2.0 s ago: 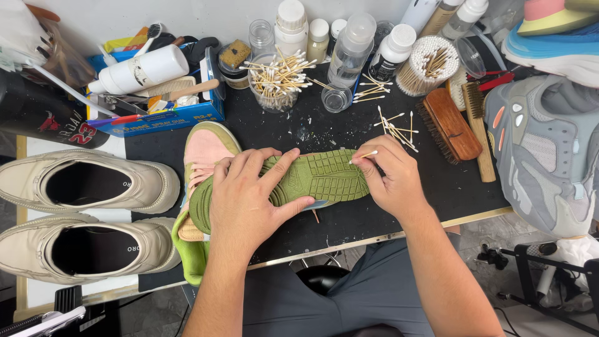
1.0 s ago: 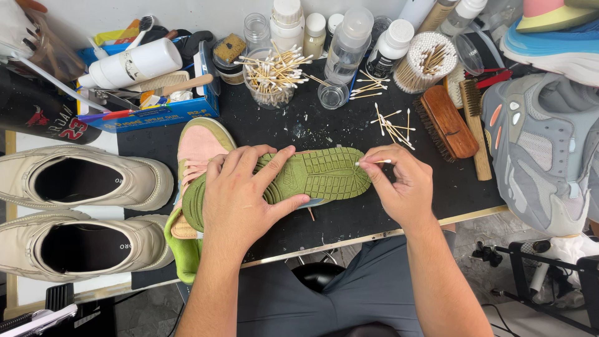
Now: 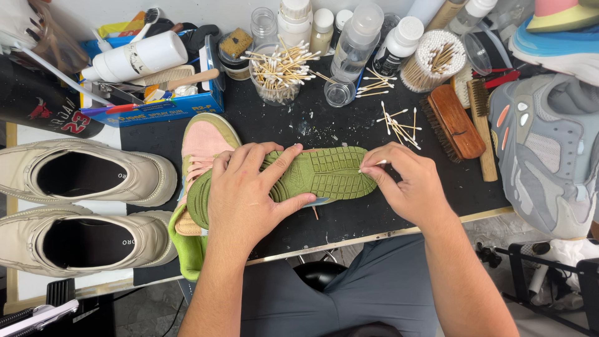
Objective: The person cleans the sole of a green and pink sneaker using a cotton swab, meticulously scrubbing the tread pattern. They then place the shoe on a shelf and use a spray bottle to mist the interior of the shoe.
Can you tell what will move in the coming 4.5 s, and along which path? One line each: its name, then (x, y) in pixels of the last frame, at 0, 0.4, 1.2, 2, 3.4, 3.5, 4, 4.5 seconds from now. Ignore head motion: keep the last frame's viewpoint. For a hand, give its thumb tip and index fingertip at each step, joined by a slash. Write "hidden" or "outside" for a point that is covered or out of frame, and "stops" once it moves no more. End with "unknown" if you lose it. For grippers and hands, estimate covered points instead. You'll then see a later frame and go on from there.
wooden cotton swab: (377, 165) (378, 170) (374, 172) (389, 168) (382, 182) (381, 178) (357, 90) (389, 144)
right hand: (366, 169)/(368, 163) (367, 172)/(369, 170) (363, 169)/(370, 167) (379, 170)/(384, 165) (373, 184)/(380, 180) (373, 179)/(380, 176) (346, 91)/(354, 89) (386, 145)/(389, 143)

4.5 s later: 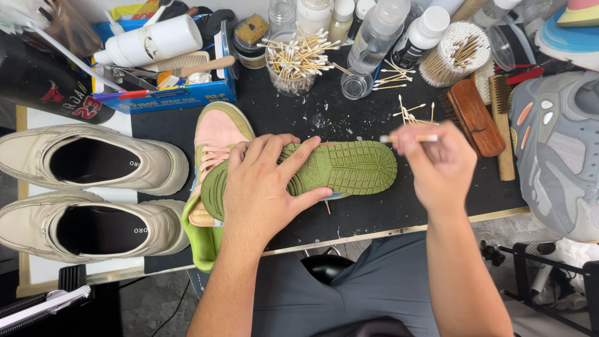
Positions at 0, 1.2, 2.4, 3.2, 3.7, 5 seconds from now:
wooden cotton swab: (409, 139) (394, 178) (387, 177) (383, 175) (381, 175) (372, 180)
right hand: (405, 139)/(409, 137) (385, 174)/(388, 174) (379, 171)/(383, 172) (375, 171)/(381, 171) (372, 174)/(375, 173) (363, 178)/(368, 176)

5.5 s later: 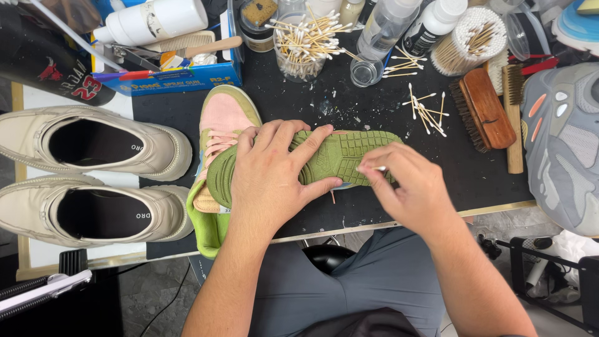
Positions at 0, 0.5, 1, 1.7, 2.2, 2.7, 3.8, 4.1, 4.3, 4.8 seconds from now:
green and pink sneaker: (304, 164) (305, 164) (305, 163) (305, 164) (304, 164) (303, 165) (306, 169) (303, 167) (299, 175) (295, 176)
wooden cotton swab: (377, 168) (378, 169) (376, 163) (369, 163) (370, 166) (366, 160) (453, 169) (438, 169) (431, 166) (384, 77)
left hand: (337, 185)/(328, 128) (338, 185)/(329, 128) (340, 185)/(328, 126) (340, 185)/(328, 127) (340, 185)/(329, 128) (340, 186)/(329, 127) (327, 194)/(319, 116) (329, 188)/(323, 127) (325, 196)/(319, 137) (323, 184)/(291, 133)
right hand: (365, 167)/(373, 166) (368, 169)/(375, 167) (363, 161)/(371, 160) (355, 158)/(364, 160) (357, 162)/(365, 162) (353, 157)/(362, 157) (447, 167)/(457, 166) (436, 168)/(442, 170) (430, 163)/(434, 164) (375, 75)/(387, 78)

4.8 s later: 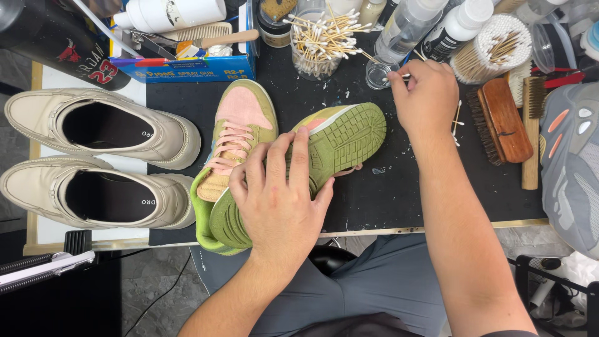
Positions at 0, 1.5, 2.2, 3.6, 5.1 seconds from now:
wooden cotton swab: (400, 77) (341, 193) (341, 198) (357, 195) (332, 186)
left hand: (330, 183)/(300, 129) (296, 172)/(288, 138) (298, 173)/(289, 139) (297, 172)/(288, 139) (284, 170)/(279, 139)
right hand: (391, 74)/(402, 79) (336, 187)/(338, 183) (336, 194)/(340, 193) (360, 194)/(348, 195) (326, 187)/(325, 176)

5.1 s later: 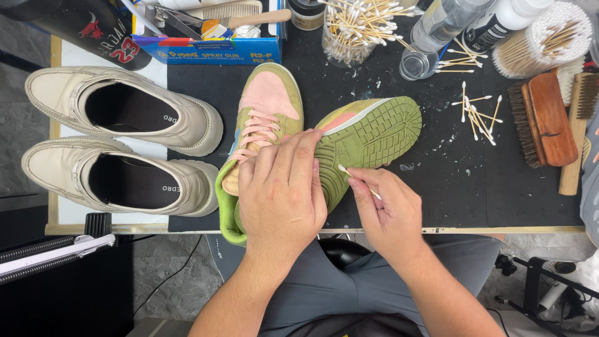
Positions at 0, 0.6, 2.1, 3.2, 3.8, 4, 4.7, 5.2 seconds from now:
wooden cotton swab: (360, 183) (351, 169) (362, 167) (359, 144) (429, 129) (432, 89) hidden hidden
left hand: (315, 163)/(312, 129) (313, 171)/(315, 130) (311, 168)/(313, 132) (274, 157)/(247, 113) (316, 172)/(298, 135) stops
right hand: (354, 183)/(354, 171) (345, 163)/(350, 158) (354, 162)/(357, 156) (350, 145)/(351, 137) (427, 130)/(423, 124) (434, 88)/(427, 82) (502, 120)/(506, 114) (494, 122)/(494, 111)

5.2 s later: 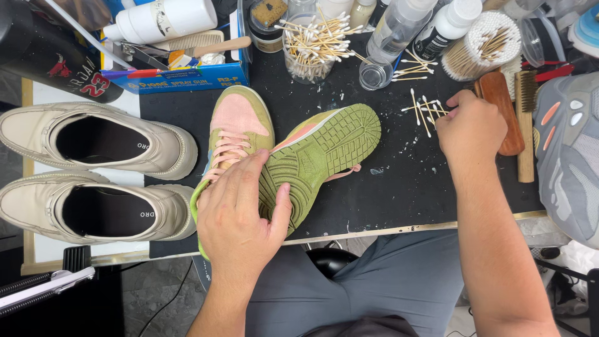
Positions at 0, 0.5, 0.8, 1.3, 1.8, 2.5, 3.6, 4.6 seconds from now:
green and pink sneaker: (304, 168) (303, 165) (303, 166) (303, 166) (295, 165) (292, 168) (292, 167) (301, 168)
wooden cotton swab: (440, 111) (457, 94) (454, 89) (381, 71) (383, 71) (308, 177) (305, 180) (386, 73)
left hand: (284, 185)/(261, 153) (283, 185)/(260, 153) (283, 184)/(260, 152) (285, 185)/(260, 154) (271, 195)/(255, 152) (284, 191)/(257, 153) stops
right hand: (452, 118)/(450, 107) (462, 98)/(465, 75) (457, 95)/(455, 83) (385, 73)/(383, 69) (391, 71)/(391, 68) (313, 178)/(314, 172) (306, 184)/(307, 177) (383, 75)/(388, 75)

